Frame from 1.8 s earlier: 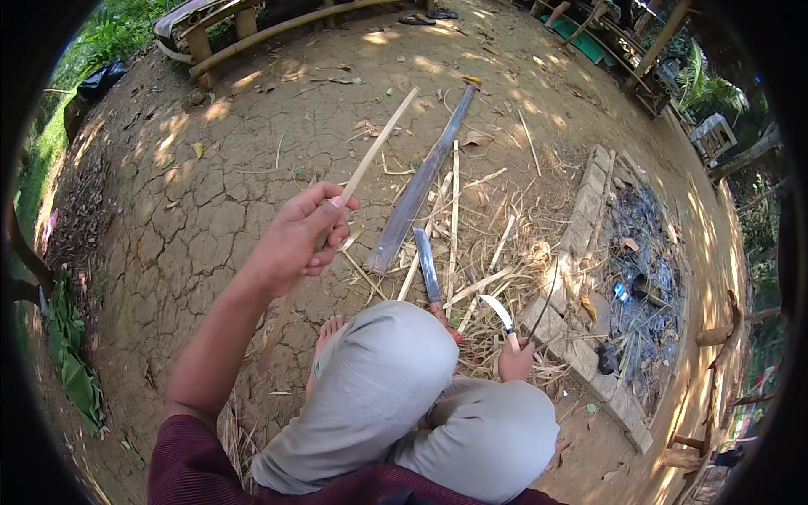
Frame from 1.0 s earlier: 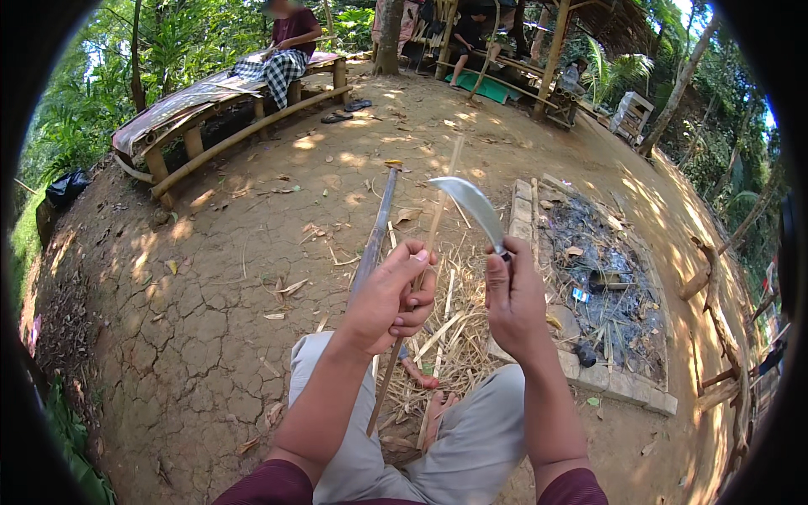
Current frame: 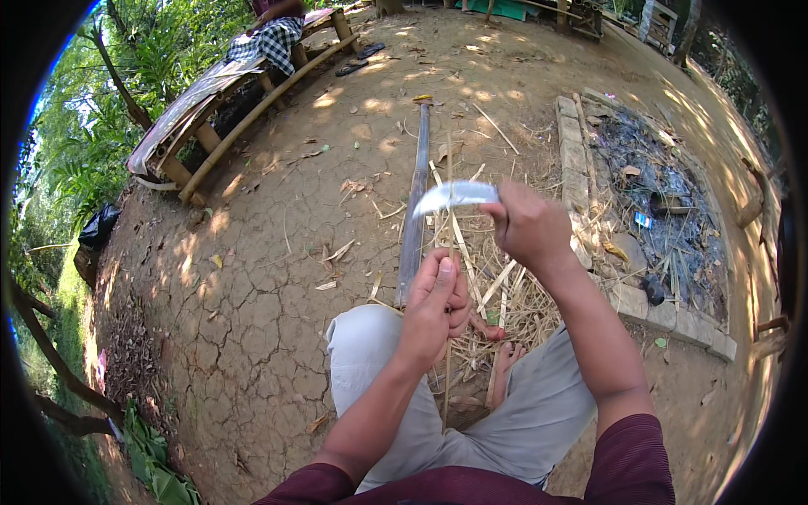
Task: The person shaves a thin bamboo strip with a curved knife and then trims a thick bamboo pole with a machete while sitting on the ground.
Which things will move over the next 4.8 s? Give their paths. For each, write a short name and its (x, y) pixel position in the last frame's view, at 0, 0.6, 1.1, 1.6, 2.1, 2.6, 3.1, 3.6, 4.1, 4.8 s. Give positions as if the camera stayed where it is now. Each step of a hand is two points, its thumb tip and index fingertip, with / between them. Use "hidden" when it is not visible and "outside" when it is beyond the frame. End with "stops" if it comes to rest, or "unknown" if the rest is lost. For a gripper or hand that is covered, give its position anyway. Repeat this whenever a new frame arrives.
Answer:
thin bamboo strip: (449, 247) (446, 267) (466, 273) (476, 283) (447, 267) (462, 272) (465, 281) (453, 261) (457, 264) (451, 212)
curved knife: (477, 193) (450, 251) (554, 145) (498, 173) (478, 229) (466, 235) (471, 243) (471, 260) (486, 203) (499, 175)
left hand: (453, 264)/(466, 274) (442, 273)/(455, 283) (457, 282)/(475, 295) (465, 293)/(478, 319) (441, 272)/(456, 285) (453, 276)/(464, 299) (455, 285)/(468, 308) (445, 279)/(458, 299) (450, 264)/(465, 285) (450, 211)/(463, 226)
right hand: (487, 188)/(514, 198) (461, 254)/(485, 257) (553, 150)/(550, 182) (502, 191)/(519, 207) (488, 239)/(505, 249) (469, 251)/(492, 252) (475, 252)/(500, 257) (476, 263)/(503, 263) (487, 212)/(511, 212) (504, 186)/(514, 210)

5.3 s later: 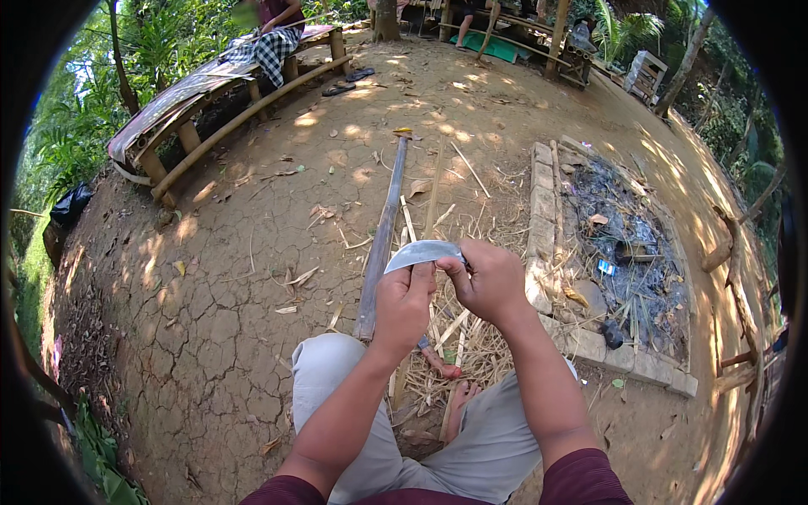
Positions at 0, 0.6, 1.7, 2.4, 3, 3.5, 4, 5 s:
thin bamboo strip: (422, 263) (488, 298) (440, 270) (436, 274) (465, 293) (444, 273) (447, 276) (450, 289)
curved knife: (444, 251) (538, 169) (444, 252) (447, 260) (517, 175) (471, 226) (455, 247) (527, 199)
left hand: (427, 256)/(437, 269) (483, 306)/(487, 320) (436, 262)/(448, 280) (434, 268)/(446, 286) (474, 295)/(476, 317) (440, 263)/(451, 281) (441, 271)/(448, 295) (451, 274)/(464, 299)
right hand: (438, 255)/(465, 263) (537, 174)/(538, 210) (441, 265)/(465, 268) (443, 268)/(469, 276) (523, 191)/(532, 222) (472, 236)/(487, 260) (448, 259)/(473, 272) (525, 200)/(506, 234)

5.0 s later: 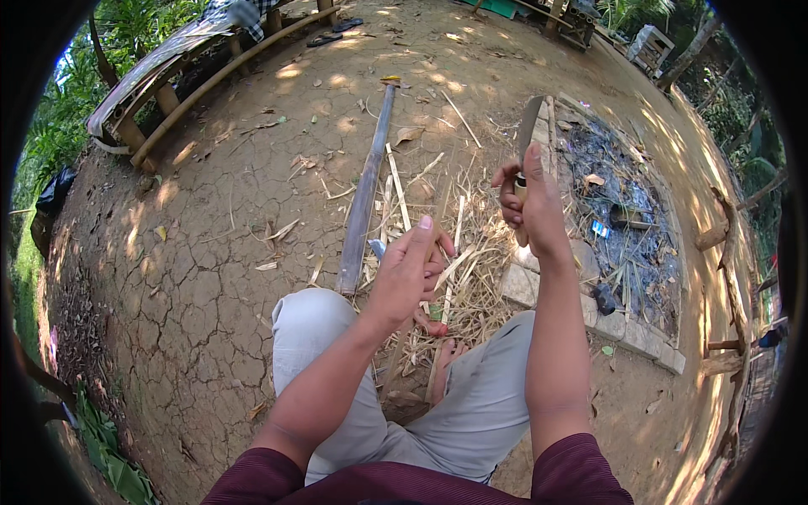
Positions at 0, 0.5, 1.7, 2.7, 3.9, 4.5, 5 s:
thin bamboo strip: (433, 242) (429, 233) (441, 137) (464, 130) (492, 153) (470, 271) (441, 99)
curved knife: (524, 145) (479, 161) (427, 204) (453, 154) (507, 151) (574, 165) (507, 147)
left hand: (434, 225)/(449, 253) (424, 212)/(430, 207) (415, 226)/(420, 227) (431, 233)/(441, 246) (439, 245)/(446, 263) (390, 365)/(396, 378) (404, 206)/(414, 222)
right hand: (522, 145)/(498, 183) (434, 190)/(431, 195) (434, 209)/(422, 181) (458, 163)/(469, 191) (506, 155)/(526, 174) (574, 168)/(575, 197) (510, 151)/(498, 185)

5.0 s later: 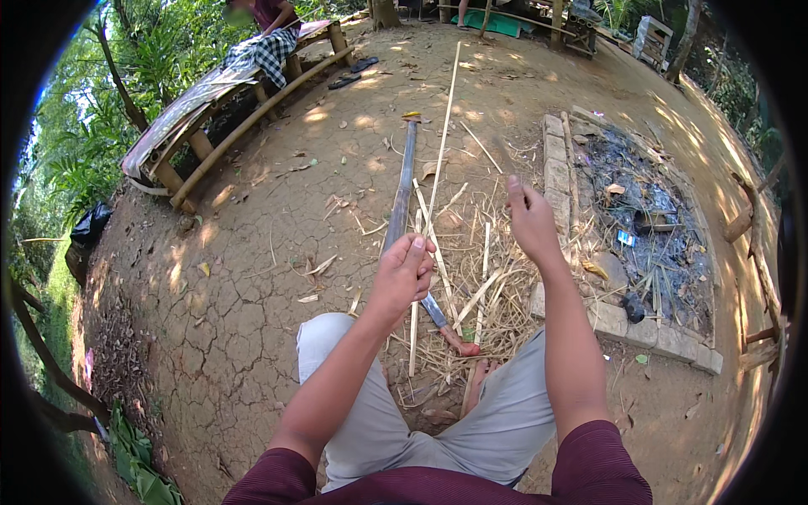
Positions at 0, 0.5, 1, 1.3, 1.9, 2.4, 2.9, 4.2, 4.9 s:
thin bamboo strip: (443, 141) (459, 152) (497, 194) (451, 163) (456, 176) (486, 219) (482, 220) (442, 242) (475, 139)
curved knife: (510, 174) (432, 234) (527, 164) (422, 271) (471, 211) (506, 198) (490, 231) (553, 181) (489, 170)
left hand: (422, 238)/(432, 251) (419, 243)/(427, 253) (434, 292)/(442, 309) (406, 272)/(414, 284) (421, 296)/(434, 303) (447, 318)/(457, 322) (443, 328)/(453, 329) (399, 372)/(404, 374) (449, 233)/(455, 240)
right hand: (511, 178)/(508, 210) (435, 241)/(455, 254) (532, 170)/(537, 201) (434, 272)/(455, 284) (477, 220)/(491, 248) (509, 207)/(516, 237) (491, 244)/(506, 268) (551, 179)/(540, 208) (457, 185)/(464, 189)

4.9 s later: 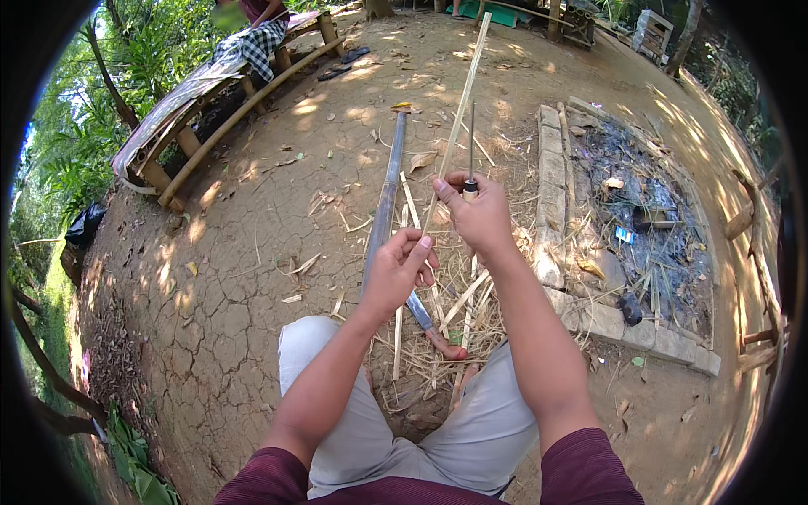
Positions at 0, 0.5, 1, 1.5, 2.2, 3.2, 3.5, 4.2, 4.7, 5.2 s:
thin bamboo strip: (454, 133) (395, 115) (446, 152) (495, 205) (520, 160) (482, 150) (368, 167) (398, 141) (394, 160) (461, 229)
curved knife: (471, 167) (376, 223) (436, 174) (539, 147) (491, 206) (440, 283) (348, 322) (365, 257) (442, 199) (550, 155)
left hand: (425, 237)/(433, 244) (381, 223)/(393, 230) (408, 241)/(417, 262) (413, 283)/(408, 307) (451, 252)/(454, 258) (410, 260)/(416, 270) (318, 324)/(327, 316) (354, 268)/(365, 269) (385, 260)/(390, 256) (445, 311)/(445, 310)
right hand: (433, 184)/(442, 187) (382, 229)/(414, 246) (443, 182)/(462, 203) (557, 156)/(551, 185) (494, 226)/(502, 249) (439, 301)/(460, 308) (363, 342)/(387, 328) (361, 269)/(385, 271) (436, 204)/(450, 216) (543, 161)/(554, 148)

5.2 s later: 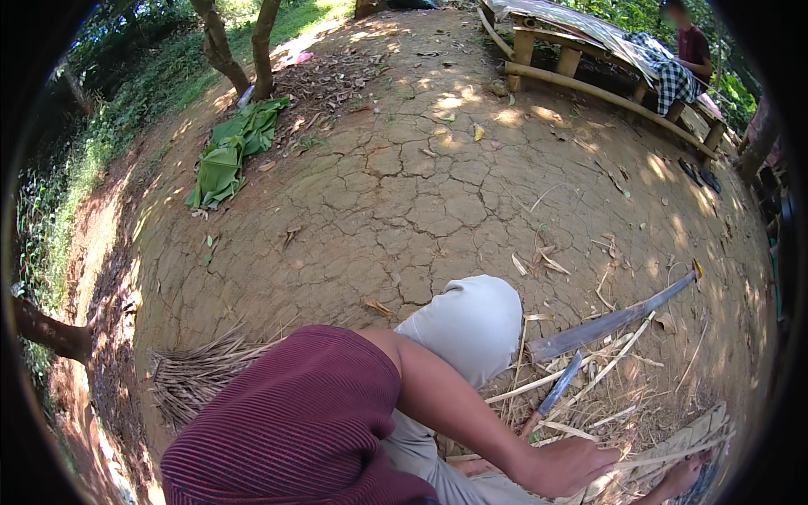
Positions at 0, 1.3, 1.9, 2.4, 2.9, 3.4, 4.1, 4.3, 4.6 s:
thin bamboo strip: (669, 457) (696, 395) (703, 397) (708, 390) (677, 443) (649, 462) (710, 366) (705, 373) (676, 445)
curved knife: (698, 457) (673, 406) (670, 410) (628, 409) (698, 428) (689, 491) (624, 403) (631, 403) (704, 427)
left hand: (607, 470)/(603, 465) (609, 422)/(602, 423) (611, 423)/(608, 423) (630, 422)/(619, 426) (597, 458)/(592, 455) (569, 448)/(562, 448) (619, 403)/(609, 411) (620, 407)/(613, 412) (595, 458)/(587, 459)
right hand: (694, 454)/(703, 456) (665, 417)/(647, 428) (667, 422)/(639, 434) (624, 411)/(625, 427) (693, 437)/(670, 447) (691, 492)/(665, 495) (618, 409)/(618, 423) (626, 408)/(628, 426) (697, 435)/(671, 450)

